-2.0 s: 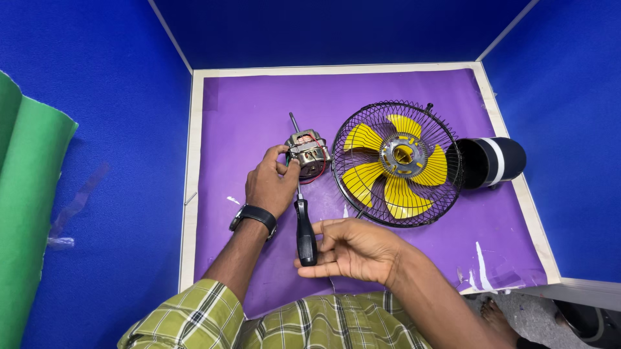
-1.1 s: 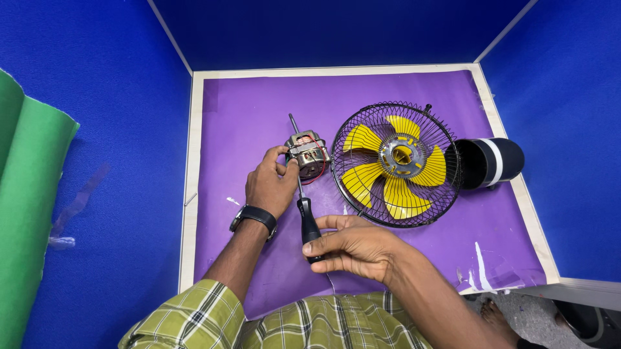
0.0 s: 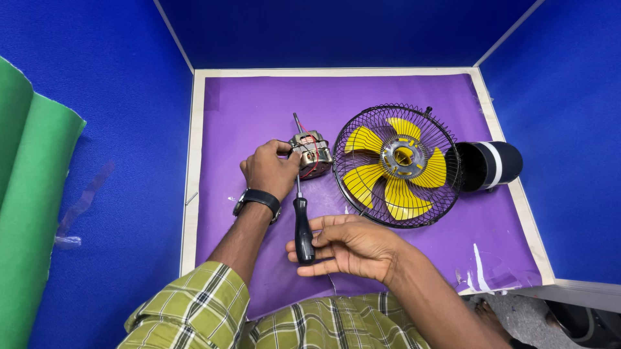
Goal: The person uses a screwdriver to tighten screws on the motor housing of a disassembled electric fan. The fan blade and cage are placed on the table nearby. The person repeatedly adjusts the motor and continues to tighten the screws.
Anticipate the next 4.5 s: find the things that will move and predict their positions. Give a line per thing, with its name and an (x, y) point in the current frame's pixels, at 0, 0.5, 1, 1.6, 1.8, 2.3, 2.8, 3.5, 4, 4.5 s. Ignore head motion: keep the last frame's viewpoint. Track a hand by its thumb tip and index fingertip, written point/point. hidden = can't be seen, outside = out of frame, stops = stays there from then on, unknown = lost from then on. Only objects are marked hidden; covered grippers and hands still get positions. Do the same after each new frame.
black-handled screwdriver: (301, 212) (306, 211) (306, 210) (309, 210) (305, 213) (310, 214) (310, 214) (309, 216) (315, 213) (320, 209)
right hand: (317, 237)/(303, 231) (306, 233)/(302, 232) (308, 233)/(299, 232) (310, 235)/(304, 233) (319, 238)/(303, 237) (304, 231)/(310, 235) (305, 236)/(310, 238) (315, 245)/(307, 234) (307, 234)/(316, 226) (310, 228)/(324, 219)

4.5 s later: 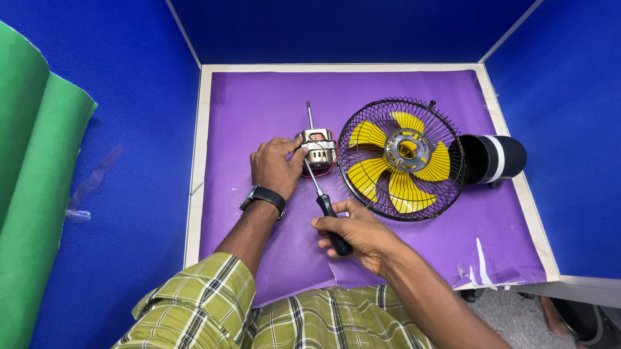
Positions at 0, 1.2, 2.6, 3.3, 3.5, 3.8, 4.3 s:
right hand: (316, 222)/(329, 214) (323, 209)/(326, 214) (325, 213)/(327, 218) stops

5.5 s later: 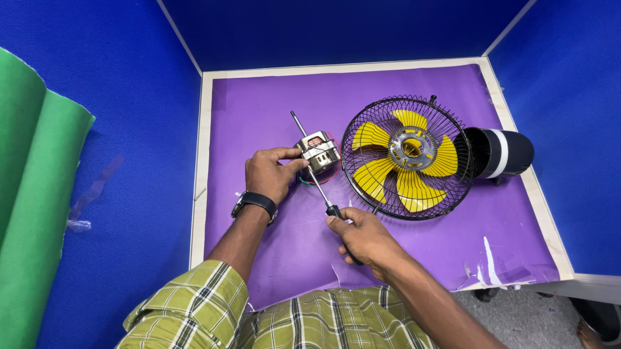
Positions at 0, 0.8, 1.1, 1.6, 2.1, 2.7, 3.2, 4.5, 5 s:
black-handled screwdriver: (333, 211) (334, 211) (334, 211) (333, 205) (332, 207) (339, 198) stops
right hand: (327, 219)/(327, 224) (328, 219)/(329, 223) (329, 219)/(329, 224) (329, 211)/(335, 212) (331, 208)/(333, 215) (342, 202)/(340, 211) (343, 213)/(346, 220) (340, 215)/(361, 211) (332, 220)/(365, 210)

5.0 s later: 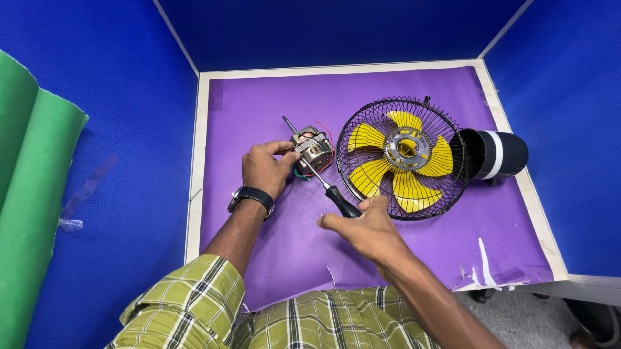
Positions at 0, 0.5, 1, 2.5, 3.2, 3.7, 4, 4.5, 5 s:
right hand: (328, 219)/(361, 210) (355, 221)/(368, 213) (361, 209)/(357, 224) (334, 228)/(356, 219) (350, 192)/(357, 220) (349, 195)/(350, 221) (337, 205)/(359, 222) (343, 200)/(351, 225) (323, 224)/(347, 214)

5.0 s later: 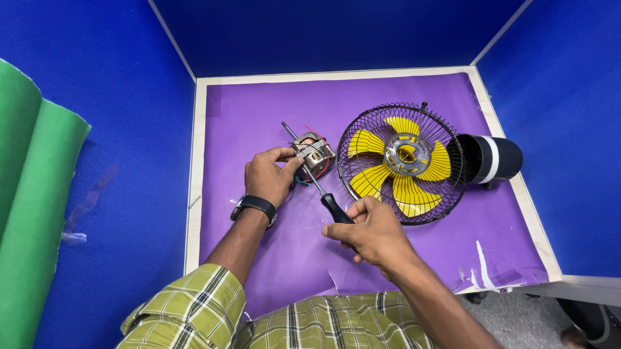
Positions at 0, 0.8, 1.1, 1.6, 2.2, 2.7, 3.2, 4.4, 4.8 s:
right hand: (326, 231)/(348, 219) (329, 213)/(336, 223) (324, 204)/(335, 215) (332, 202)/(331, 220) (331, 202)/(329, 221) (329, 201)/(333, 218) (327, 207)/(338, 219) (325, 210)/(339, 212) (324, 210)/(345, 209)

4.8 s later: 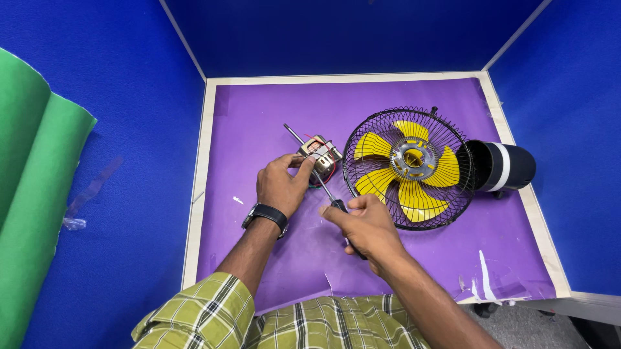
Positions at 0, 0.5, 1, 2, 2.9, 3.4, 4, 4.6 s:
black-handled screwdriver: (340, 207) (337, 210) (346, 205) (344, 199) (348, 194) (344, 202) (340, 206) (352, 203)
left hand: (311, 158)/(303, 158) (313, 159)/(305, 159) (320, 166)/(311, 162) (306, 157)/(307, 155) (306, 158)/(308, 154) (306, 159)/(306, 155) (310, 161)/(306, 159) (323, 169)/(307, 157)
right hand: (327, 212)/(349, 211) (334, 204)/(334, 224) (335, 216)/(354, 206) (337, 210)/(350, 206) (344, 194)/(350, 214) (329, 214)/(346, 199) (342, 200)/(335, 215) (347, 203)/(351, 219)

